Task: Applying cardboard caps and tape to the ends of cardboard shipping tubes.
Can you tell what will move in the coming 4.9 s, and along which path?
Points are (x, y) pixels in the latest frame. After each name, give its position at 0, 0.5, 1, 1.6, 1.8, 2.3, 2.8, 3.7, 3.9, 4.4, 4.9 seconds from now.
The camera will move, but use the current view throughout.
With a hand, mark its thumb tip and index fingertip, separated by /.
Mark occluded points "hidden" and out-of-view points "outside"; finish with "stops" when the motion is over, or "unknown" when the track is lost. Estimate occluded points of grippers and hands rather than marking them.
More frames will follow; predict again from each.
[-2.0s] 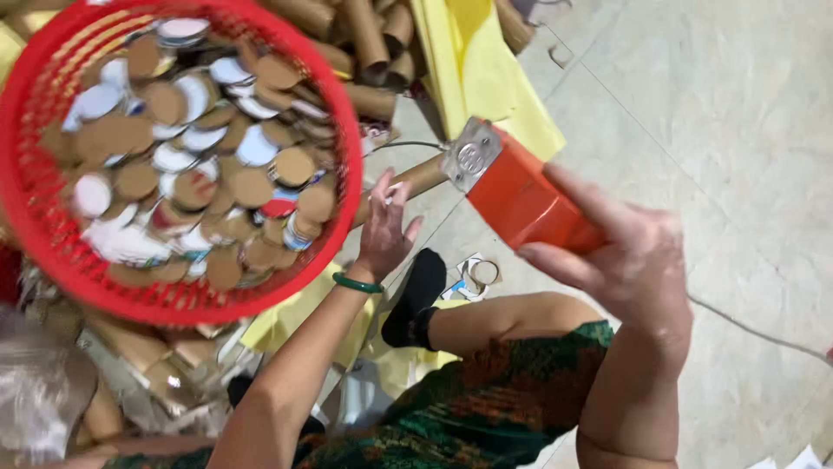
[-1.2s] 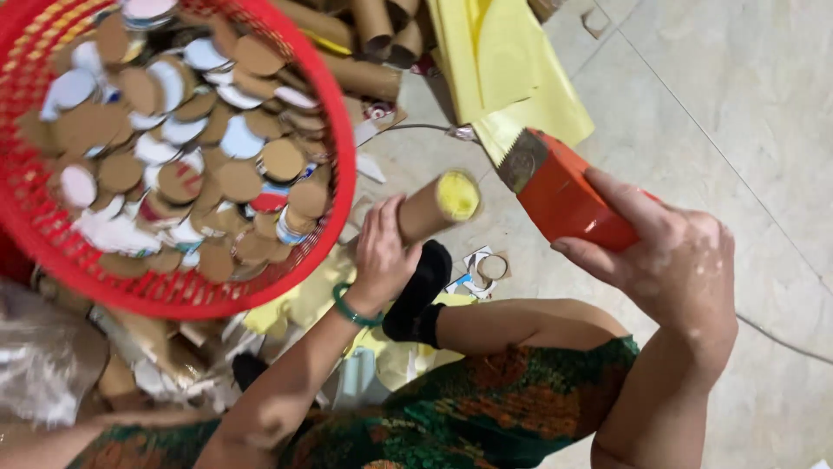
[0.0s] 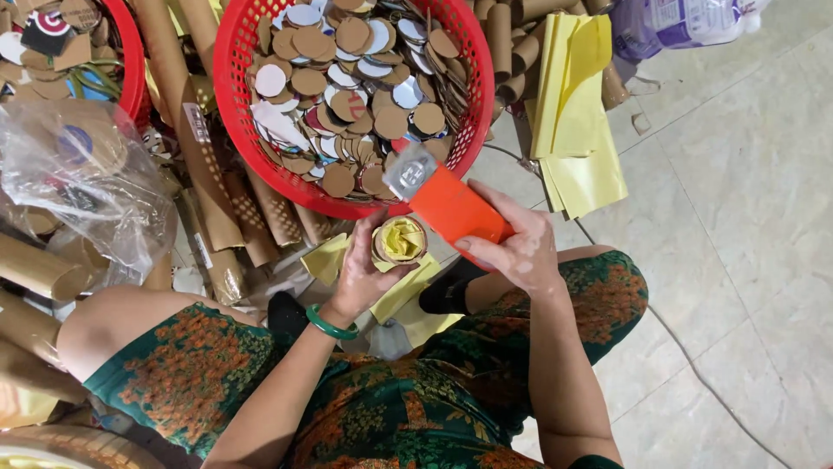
orange tape dispenser: (453, 206) (477, 196) (474, 193) (471, 199) (472, 200) (468, 202) (467, 201) (474, 240) (472, 234) (490, 252) (470, 267)
plain cardboard tube: (397, 245) (387, 248) (387, 248) (387, 248) (387, 248) (387, 244) (390, 248) (367, 247) (367, 247) (367, 247) (384, 240)
brown cardboard disc cap: hidden hidden (339, 97) (382, 234) (381, 236) (387, 234) (392, 240) (375, 238) (375, 238) (375, 238) (384, 232)
left hand: (414, 265)/(384, 209) (352, 194)/(359, 170) (348, 119)/(335, 92) (362, 218)/(368, 205) (366, 222)/(370, 205) (392, 266)/(384, 203) (394, 270)/(388, 207) (399, 184)/(416, 187) (388, 162)/(403, 165) (336, 228)/(341, 233) (425, 232)/(375, 195)
right hand: (458, 246)/(471, 191) (482, 225)/(499, 180) (481, 225)/(497, 179) (477, 233)/(494, 182) (480, 236)/(496, 183) (477, 239)/(493, 185) (473, 238)/(493, 182) (494, 299)/(504, 215) (499, 288)/(503, 205) (504, 279)/(495, 226) (475, 289)/(473, 233)

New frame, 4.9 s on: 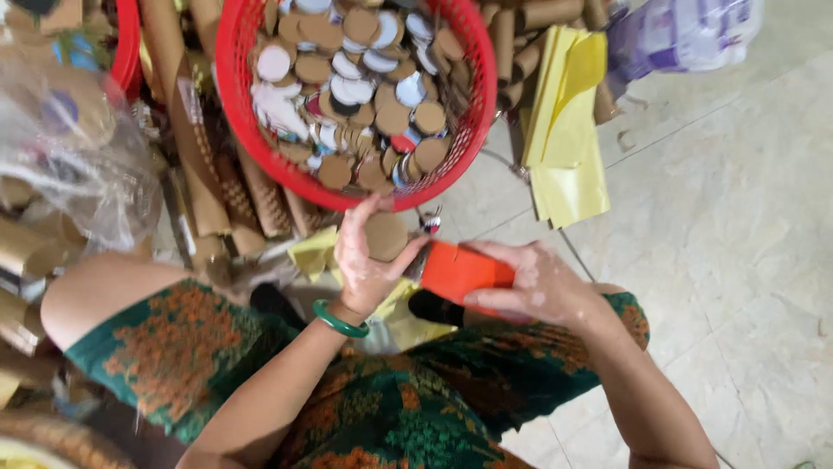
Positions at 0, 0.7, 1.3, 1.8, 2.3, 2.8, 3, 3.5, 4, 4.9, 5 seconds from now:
orange tape dispenser: (466, 274) (479, 253) (476, 266) (478, 275) (484, 259) (459, 273) (461, 264) (436, 237) (418, 228) (437, 216) (437, 215)
plain cardboard tube: (385, 242) (388, 234) (383, 238) (378, 241) (378, 241) (379, 253) (381, 244) (383, 260) (357, 264) (382, 256) (383, 254)
brown cardboard disc cap: (385, 234) (394, 225) hidden hidden (387, 235) (388, 243) (388, 246) (388, 254) (358, 258) hidden hidden
left hand: (423, 236)/(377, 197) (408, 256)/(402, 204) (390, 219)/(409, 203) (379, 216)/(389, 215) (330, 210)/(331, 216) (419, 251)/(400, 211) (398, 231)/(395, 219) (404, 270)/(372, 229) (382, 263)/(358, 236) (391, 280)/(389, 267) (385, 278)/(377, 264)
right hand: (471, 296)/(469, 240) (480, 289)/(484, 230) (509, 313)/(501, 232) (511, 323)/(502, 243) (495, 291)/(488, 236) (468, 304)/(459, 246) (449, 311)/(448, 249) (445, 274)/(441, 224) (427, 262)/(425, 211) (449, 252)/(453, 192) (451, 252)/(454, 195)

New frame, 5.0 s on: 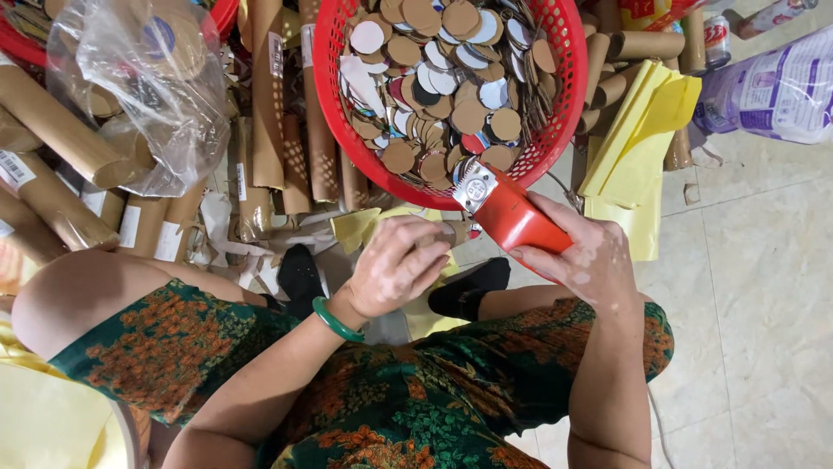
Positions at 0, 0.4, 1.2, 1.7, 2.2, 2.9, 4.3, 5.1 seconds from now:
orange tape dispenser: (512, 212) (498, 207) (372, 187) (356, 184) (416, 151) (710, 166) (598, 194) (611, 189)
plain cardboard tube: (440, 237) (421, 247) (351, 232) stops
long cardboard tube with white label: (267, 70) (267, 70) (267, 70) (277, 53) (296, 19) (352, 78) (497, 242) (503, 283)
left hand: (443, 261)/(444, 245) (427, 263)/(415, 207) (298, 163)/(268, 139) (311, 186)/(270, 171) (331, 171)/(316, 155) outside (519, 306)/(561, 174) (465, 128)/(483, 106)
right hand: (516, 252)/(535, 196) (502, 247)/(520, 187) (387, 227)/(393, 171) (375, 224)/(362, 209) (429, 192)/(438, 142) (711, 220)/(777, 153) (593, 237)/(635, 179) (599, 228)/(647, 183)

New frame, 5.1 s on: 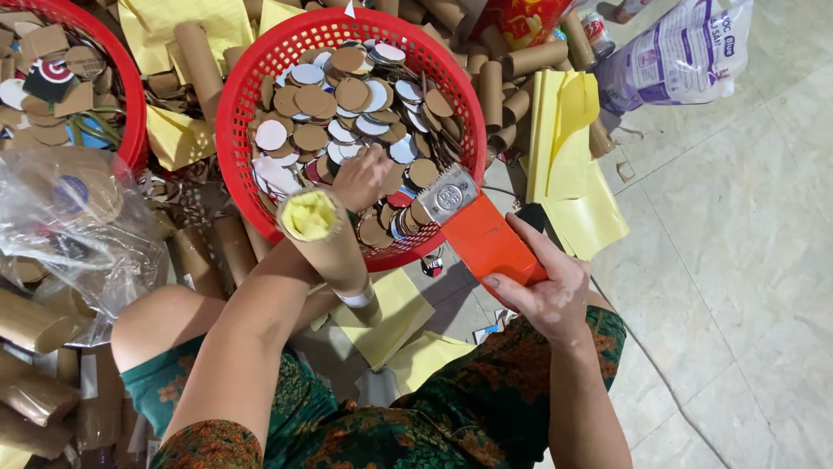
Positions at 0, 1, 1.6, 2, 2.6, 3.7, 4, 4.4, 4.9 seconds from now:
orange tape dispenser: (484, 234) (489, 208) (498, 243) (509, 283) (523, 372) (523, 368) (521, 379) (541, 339) (536, 363)
long cardboard tube with white label: (336, 258) (336, 258) (336, 258) (336, 258) (336, 258) (336, 258) (400, 366) (409, 368) (390, 366)
brown cardboard disc cap: hidden (379, 213) (406, 358) (402, 357) (402, 355) (402, 355) (402, 368) (413, 368) (398, 362)
left hand: (379, 189)/(388, 166) (365, 224)/(375, 197) (395, 419)/(400, 336) (391, 410)/(397, 326) (390, 314)/(416, 290) (357, 337)/(360, 323) (423, 379)/(398, 317) (440, 375)/(428, 316) (361, 402)/(394, 276)
right hand: (484, 274)/(513, 220) (492, 258)/(530, 192) (509, 300)/(537, 223) (535, 348)/(554, 256) outside/(574, 318) (552, 412)/(520, 330) (550, 429)/(509, 341) (523, 402)/(522, 321) (602, 451)/(572, 313)

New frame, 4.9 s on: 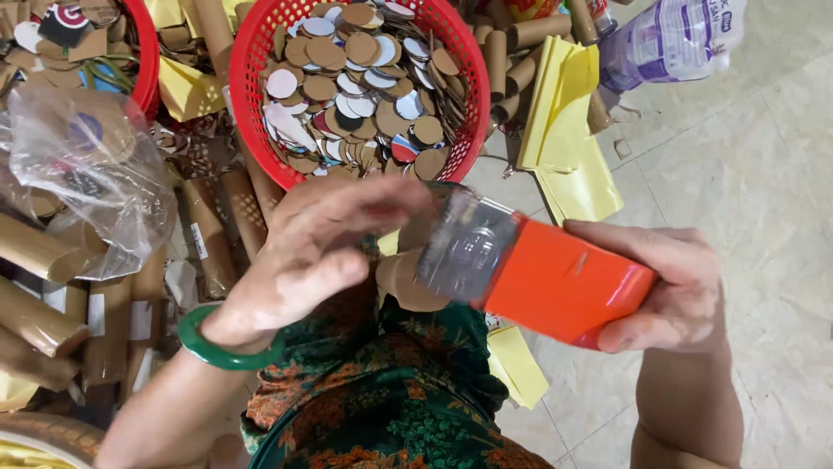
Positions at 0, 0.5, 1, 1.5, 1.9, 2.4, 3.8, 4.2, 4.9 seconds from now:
orange tape dispenser: (547, 274) (546, 302) (530, 291) (507, 283) (491, 246) (468, 227) (560, 144) (506, 171) (482, 170)
long cardboard tube with white label: (406, 279) (406, 279) (406, 279) (390, 287) (384, 282) (320, 253) (383, 102) (364, 65) (359, 87)
brown cardboard disc cap: (419, 281) (419, 281) (419, 281) (394, 286) (386, 278) (276, 230) (348, 185) hidden hidden
left hand: (386, 293)/(414, 192) (338, 230)/(358, 231) (367, 266)/(370, 250) (428, 273)/(409, 246) (421, 295)/(372, 236) (321, 252)/(258, 195) (428, 68)/(362, 16) (368, 165)/(394, 147) (379, 114)/(340, 86)
right hand: (608, 343)/(581, 229) (611, 372)/(573, 256) (557, 325)/(529, 259) (501, 357)/(484, 281) (488, 308)/(497, 224) (471, 283)/(478, 202) (566, 176)/(586, 118) (508, 200)/(526, 153) (486, 209)/(506, 149)

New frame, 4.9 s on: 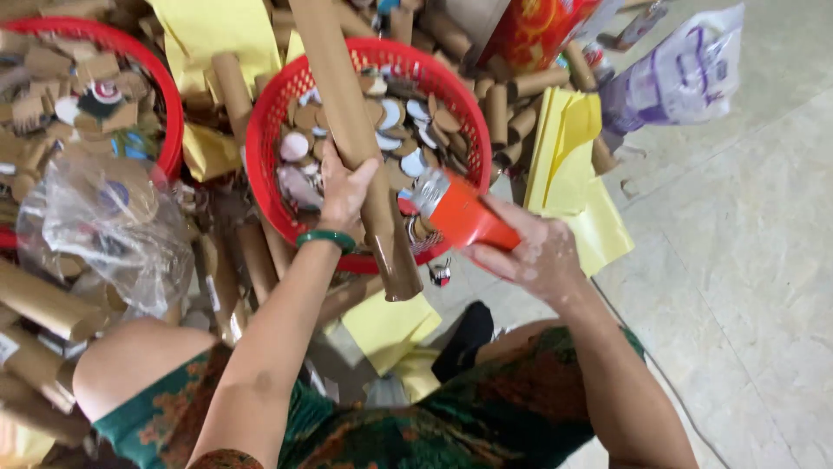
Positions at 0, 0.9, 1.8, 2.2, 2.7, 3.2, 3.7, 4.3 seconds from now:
orange tape dispenser: (466, 215) (436, 178) (428, 164) (459, 170) (482, 236) (487, 277) (517, 310) (501, 298)
long cardboard tube with white label: (354, 137) (385, 309) (359, 303) stops
green cardboard disc cap: hidden hidden hidden (391, 294) (376, 299) (351, 297) stops
left hand: (374, 160)/(338, 135) (412, 344)/(398, 266) (323, 140)/(325, 137) (387, 289)/(405, 273) (392, 347)/(401, 268) (371, 311)/(360, 202) (354, 243)/(371, 237) (352, 274)/(346, 242)
right hand: (471, 252)/(489, 194) (429, 223)/(447, 158) (420, 210)/(448, 152) (452, 222)/(488, 156) (494, 286)/(521, 213) (514, 348)/(532, 243) (578, 388)/(553, 266) (525, 328)/(495, 264)

